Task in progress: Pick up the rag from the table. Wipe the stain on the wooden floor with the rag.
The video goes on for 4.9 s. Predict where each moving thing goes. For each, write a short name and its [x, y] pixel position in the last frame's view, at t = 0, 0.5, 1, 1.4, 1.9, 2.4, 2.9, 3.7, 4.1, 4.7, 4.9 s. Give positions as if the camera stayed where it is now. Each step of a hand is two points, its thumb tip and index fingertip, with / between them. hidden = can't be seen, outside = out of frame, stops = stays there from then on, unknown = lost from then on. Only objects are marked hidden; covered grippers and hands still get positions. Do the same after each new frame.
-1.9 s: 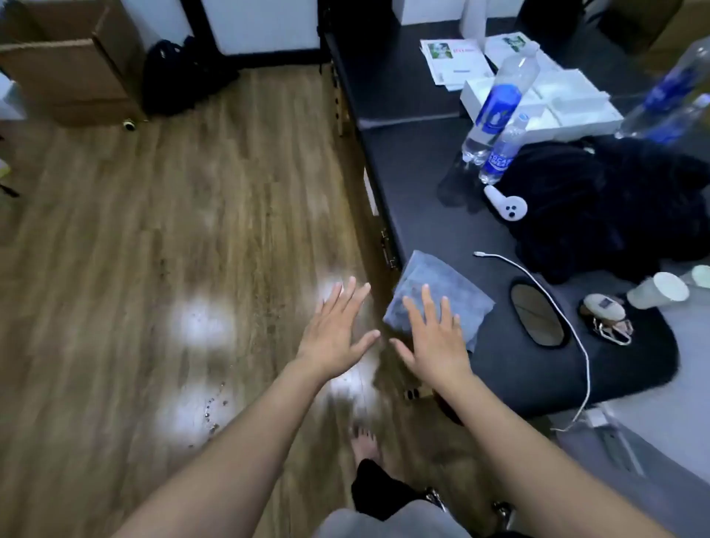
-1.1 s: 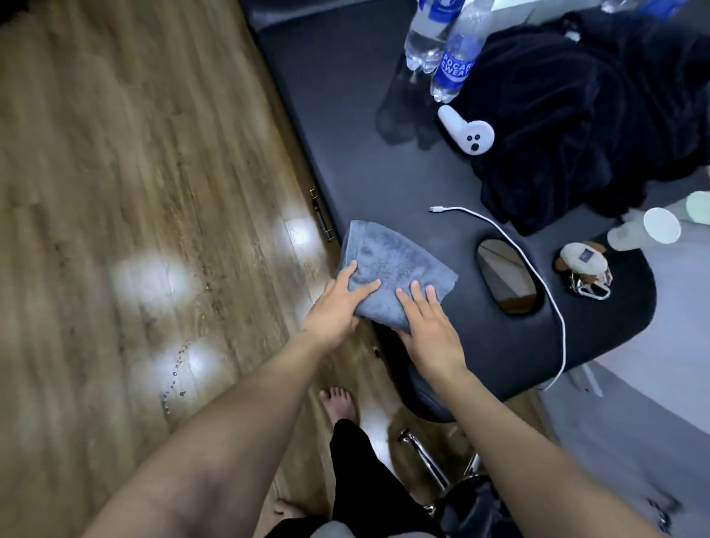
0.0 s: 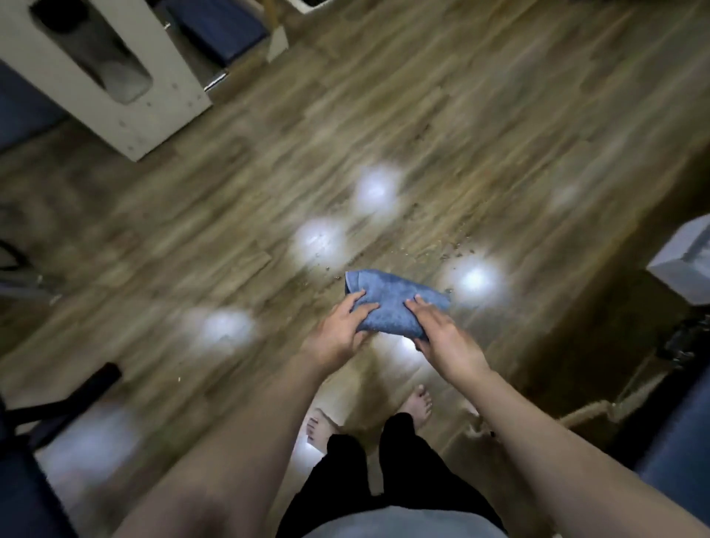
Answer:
blue-gray cloth rag: [393, 302] [266, 350] [284, 345] [296, 335] [300, 340] [351, 312] [324, 335] [372, 321] [331, 340] [355, 276] [342, 292]
left hand: [363, 334]/[366, 309] [255, 380]/[253, 359] [275, 362]/[273, 347] [292, 360]/[291, 348] [274, 337]/[270, 326] [277, 334]/[270, 321] [276, 331]/[269, 322] [310, 328]/[292, 309] [298, 322]/[278, 306] [288, 320]/[257, 307] [286, 319]/[257, 307]
right hand: [406, 341]/[403, 301] [286, 369]/[277, 340] [297, 351]/[289, 334] [304, 357]/[303, 340] [291, 365]/[288, 338] [342, 322]/[345, 302] [312, 354]/[311, 331] [356, 332]/[363, 312] [322, 362]/[327, 335] [343, 275]/[353, 259] [332, 297]/[337, 279]

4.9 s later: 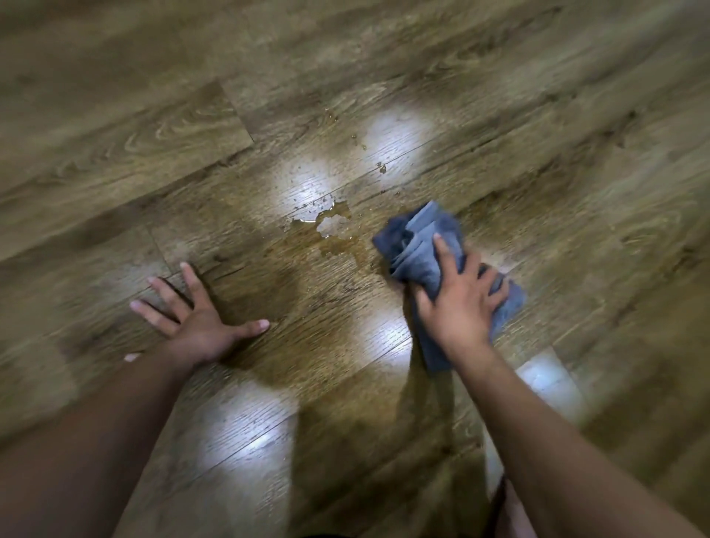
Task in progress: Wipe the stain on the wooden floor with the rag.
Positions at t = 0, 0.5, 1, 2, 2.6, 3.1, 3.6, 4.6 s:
blue-gray cloth rag: [444, 280] [387, 347] [433, 277] [435, 257] [295, 367] [393, 265] [283, 375] [255, 416]
left hand: [277, 323]/[194, 261] [277, 320]/[191, 256] [275, 321]/[185, 258] [202, 338]/[116, 292] [187, 320]/[108, 285] [183, 319]/[95, 287] [191, 320]/[111, 287] [187, 319]/[99, 286]
right hand: [415, 285]/[441, 239] [371, 359]/[382, 299] [403, 283]/[431, 237] [405, 251]/[438, 214] [279, 414]/[269, 345] [357, 275]/[386, 231] [278, 416]/[256, 354] [256, 467]/[221, 407]

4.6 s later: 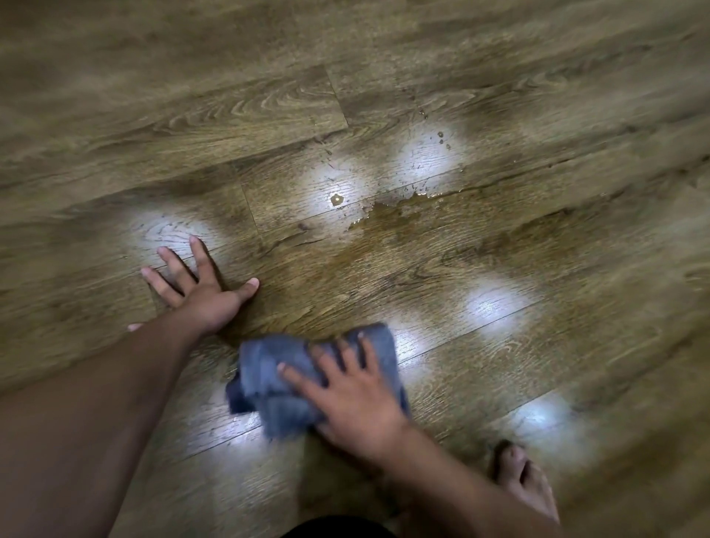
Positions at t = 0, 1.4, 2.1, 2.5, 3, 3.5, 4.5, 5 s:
blue-gray cloth rag: [317, 380] [512, 232] [297, 420] [288, 227] [263, 414] [288, 187] [299, 254] [376, 303]
left hand: [266, 278]/[195, 233] [262, 276]/[194, 233] [206, 281]/[152, 254] [174, 306]/[106, 276] [164, 300]/[101, 277] [164, 301]/[102, 277] [164, 304]/[105, 282] [308, 237]/[244, 187]
right hand: [312, 428]/[288, 366] [492, 224]/[526, 198] [307, 464]/[271, 422] [279, 243]/[266, 195] [273, 452]/[234, 417] [264, 200]/[266, 155] [271, 283]/[269, 231] [363, 331]/[356, 272]

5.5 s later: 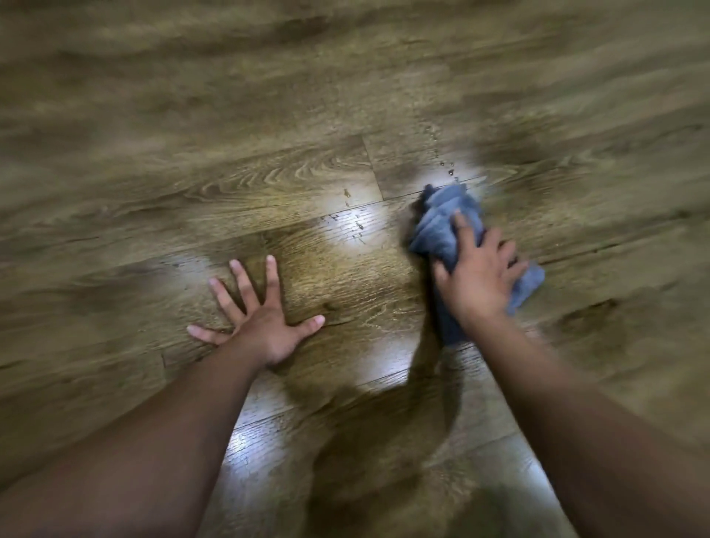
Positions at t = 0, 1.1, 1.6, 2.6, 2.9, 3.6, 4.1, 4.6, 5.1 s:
blue-gray cloth rag: [466, 260] [400, 386] [464, 328] [456, 130] [424, 229] [432, 91] [338, 280] [406, 78] [359, 220]
left hand: [333, 323]/[275, 259] [306, 292]/[275, 259] [330, 204]/[307, 185] [328, 208]/[308, 185] [332, 206]/[313, 186] [292, 169]/[217, 146] [280, 177]/[217, 153] [276, 175]/[216, 151] [277, 171]/[207, 139]
right hand: [429, 266]/[453, 220] [368, 427]/[366, 359] [446, 337]/[451, 282] [432, 140]/[450, 99] [398, 260]/[412, 201] [410, 96]/[425, 56] [338, 305]/[308, 275] [381, 83]/[394, 44] [353, 261]/[330, 205]

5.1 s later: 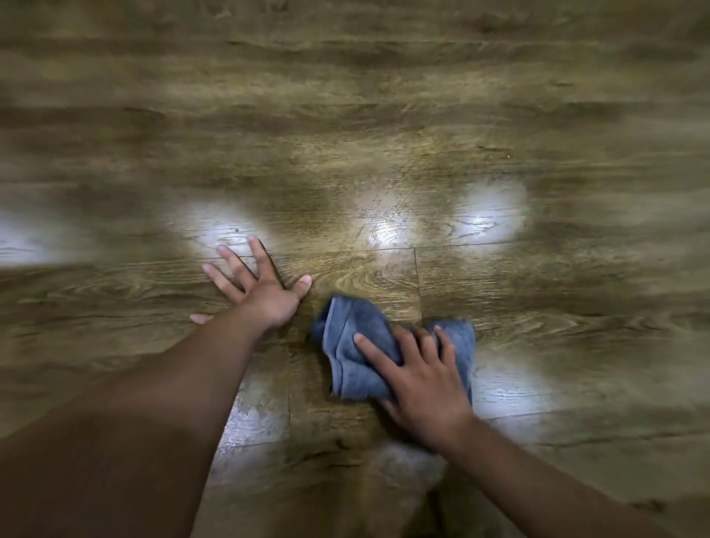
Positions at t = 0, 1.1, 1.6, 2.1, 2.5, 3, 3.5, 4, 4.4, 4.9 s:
blue-gray cloth rag: [393, 355] [311, 311] [416, 230] [294, 343] [384, 292] [350, 319] [281, 434] [79, 447] [163, 410] outside
left hand: [317, 275]/[252, 233] [240, 351]/[174, 277] [231, 334]/[176, 279] [223, 338]/[176, 277] [228, 325]/[174, 277] [231, 323]/[178, 276] outside outside outside outside
right hand: [376, 397]/[365, 332] [297, 361]/[280, 299] [394, 229]/[412, 184] [280, 386]/[264, 323] [372, 300]/[383, 246] [320, 326]/[338, 269] [261, 441]/[255, 381] [48, 472]/[18, 413] [144, 423]/[121, 370] outside

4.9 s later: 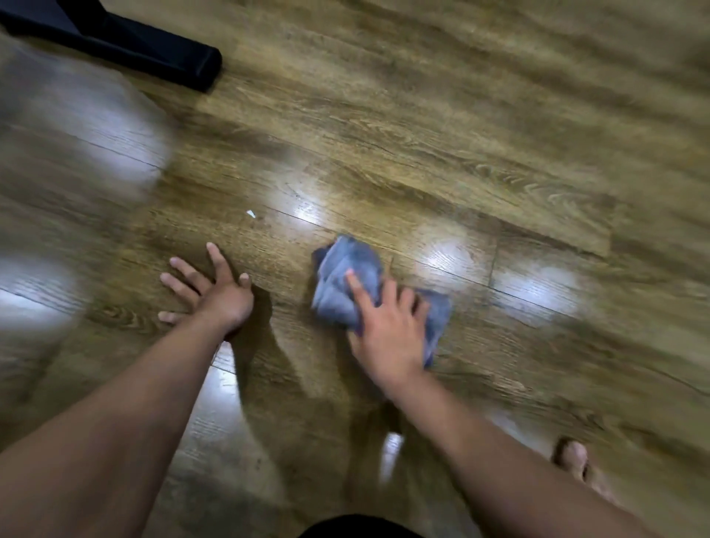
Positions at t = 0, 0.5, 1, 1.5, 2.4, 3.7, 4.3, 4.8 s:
blue-gray cloth rag: [375, 297] [511, 298] [585, 343] outside [699, 294] outside outside outside
left hand: [252, 275]/[218, 248] [337, 283]/[293, 247] [500, 287]/[505, 251] [586, 293]/[578, 275] [604, 220]/[592, 196] [642, 118]/[633, 102] [639, 119]/[629, 105] [658, 107]/[639, 98]
right hand: [349, 335]/[352, 282] [490, 304]/[507, 259] [562, 353]/[570, 307] outside [686, 291]/outside [687, 188]/outside outside [701, 154]/outside

